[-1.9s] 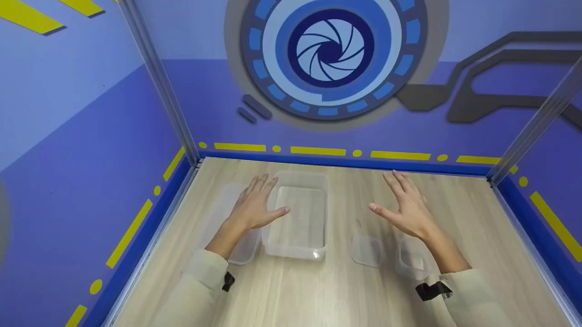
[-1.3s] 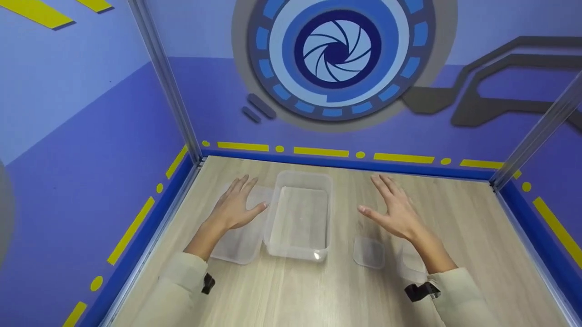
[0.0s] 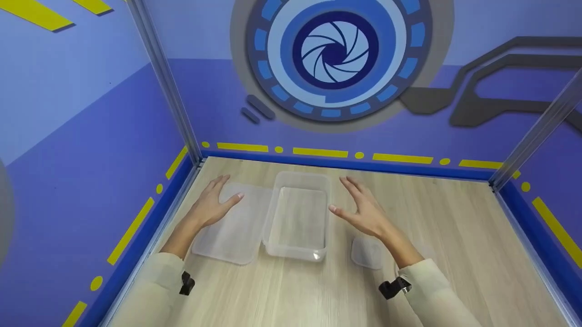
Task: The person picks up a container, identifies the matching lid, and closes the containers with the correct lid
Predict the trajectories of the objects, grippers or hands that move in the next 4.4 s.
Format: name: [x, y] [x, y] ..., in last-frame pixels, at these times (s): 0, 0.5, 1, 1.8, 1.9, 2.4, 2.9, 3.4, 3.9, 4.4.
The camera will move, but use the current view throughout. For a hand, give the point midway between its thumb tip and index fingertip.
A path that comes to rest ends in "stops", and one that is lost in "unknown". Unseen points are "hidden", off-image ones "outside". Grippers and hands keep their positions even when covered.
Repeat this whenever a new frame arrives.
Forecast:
right hand: [339, 195] [330, 199] [322, 201] [305, 204] [303, 204] [295, 207] [289, 211] [281, 218] [274, 229] [268, 240]

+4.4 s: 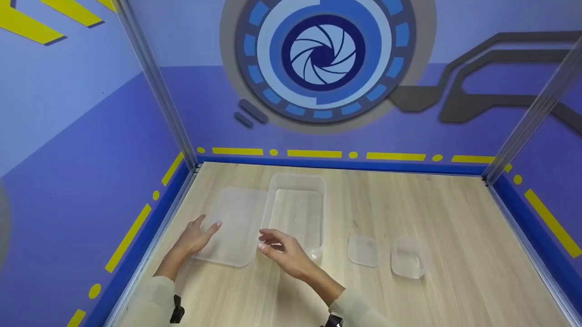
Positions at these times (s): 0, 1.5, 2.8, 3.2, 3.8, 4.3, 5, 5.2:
large translucent rectangular lid: [230, 226] [230, 226] [236, 226] [234, 228] [230, 231] [226, 238] stops
left hand: [216, 222] [215, 234] [216, 233] [212, 233] [202, 244] [196, 248] [198, 254] [196, 255]
right hand: [263, 241] [257, 263] [254, 263] [253, 264] [256, 263] [258, 268] stops

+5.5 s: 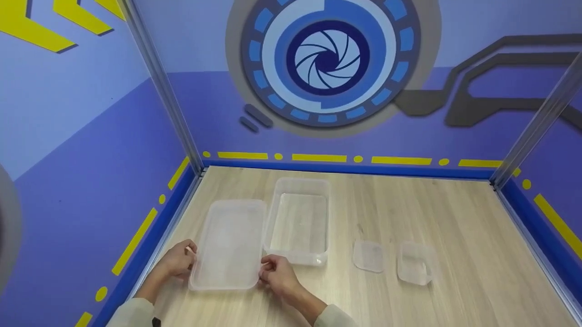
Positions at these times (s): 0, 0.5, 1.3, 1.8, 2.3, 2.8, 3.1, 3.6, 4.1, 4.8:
large translucent rectangular lid: [230, 243] [226, 238] [230, 227] [240, 218] [251, 210] [260, 202] [262, 201] [270, 193] [284, 187] [294, 183]
left hand: [199, 259] [195, 254] [197, 242] [208, 234] [219, 227] [228, 221] [231, 219] [237, 211] [252, 205] [261, 201]
right hand: [264, 270] [261, 268] [263, 259] [273, 250] [284, 241] [293, 234] [297, 232] [305, 227] [319, 221] [331, 218]

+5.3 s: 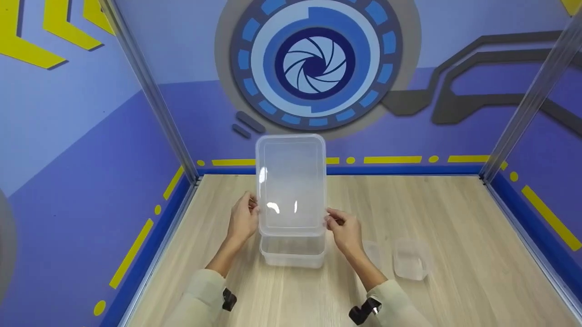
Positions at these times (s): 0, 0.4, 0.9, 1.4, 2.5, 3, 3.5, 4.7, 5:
large translucent rectangular lid: [291, 185] [293, 183] [298, 185] [301, 187] [295, 214] [299, 222] [303, 224] [300, 229] [298, 230]
left hand: [261, 207] [264, 206] [268, 206] [269, 206] [271, 210] [273, 211] [276, 212] [273, 212] [271, 214]
right hand: [330, 217] [332, 214] [336, 215] [337, 215] [341, 211] [342, 212] [346, 211] [339, 215] [338, 217]

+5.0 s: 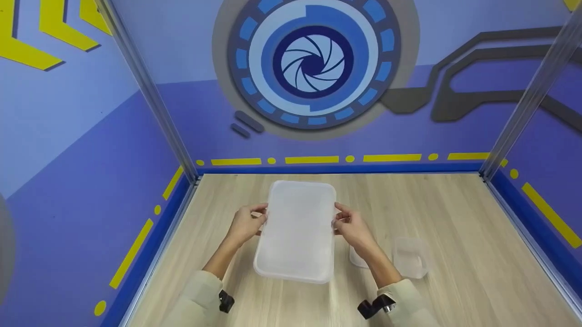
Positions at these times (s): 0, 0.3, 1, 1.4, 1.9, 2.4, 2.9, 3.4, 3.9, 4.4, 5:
large translucent rectangular lid: [297, 229] [295, 227] [286, 216] [285, 213] [289, 212] [292, 210] [294, 212] stops
left hand: [271, 213] [269, 212] [259, 203] [258, 203] [261, 206] [266, 206] [268, 207] [268, 209] stops
right hand: [337, 216] [335, 214] [324, 204] [321, 202] [324, 202] [327, 202] [328, 207] [327, 211] stops

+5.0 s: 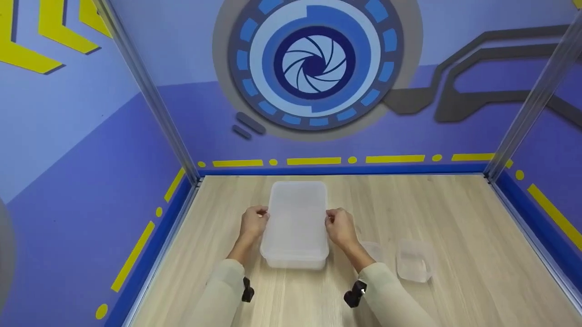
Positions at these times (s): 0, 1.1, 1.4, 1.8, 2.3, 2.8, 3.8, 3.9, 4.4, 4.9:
left hand: [271, 214] [271, 216] [271, 213] [289, 203] [309, 209] [321, 214] [342, 228] [343, 230] [347, 236] [358, 241]
right hand: [330, 218] [329, 221] [330, 220] [335, 217] [341, 218] [347, 221] [359, 231] [360, 232] [364, 235] [368, 240]

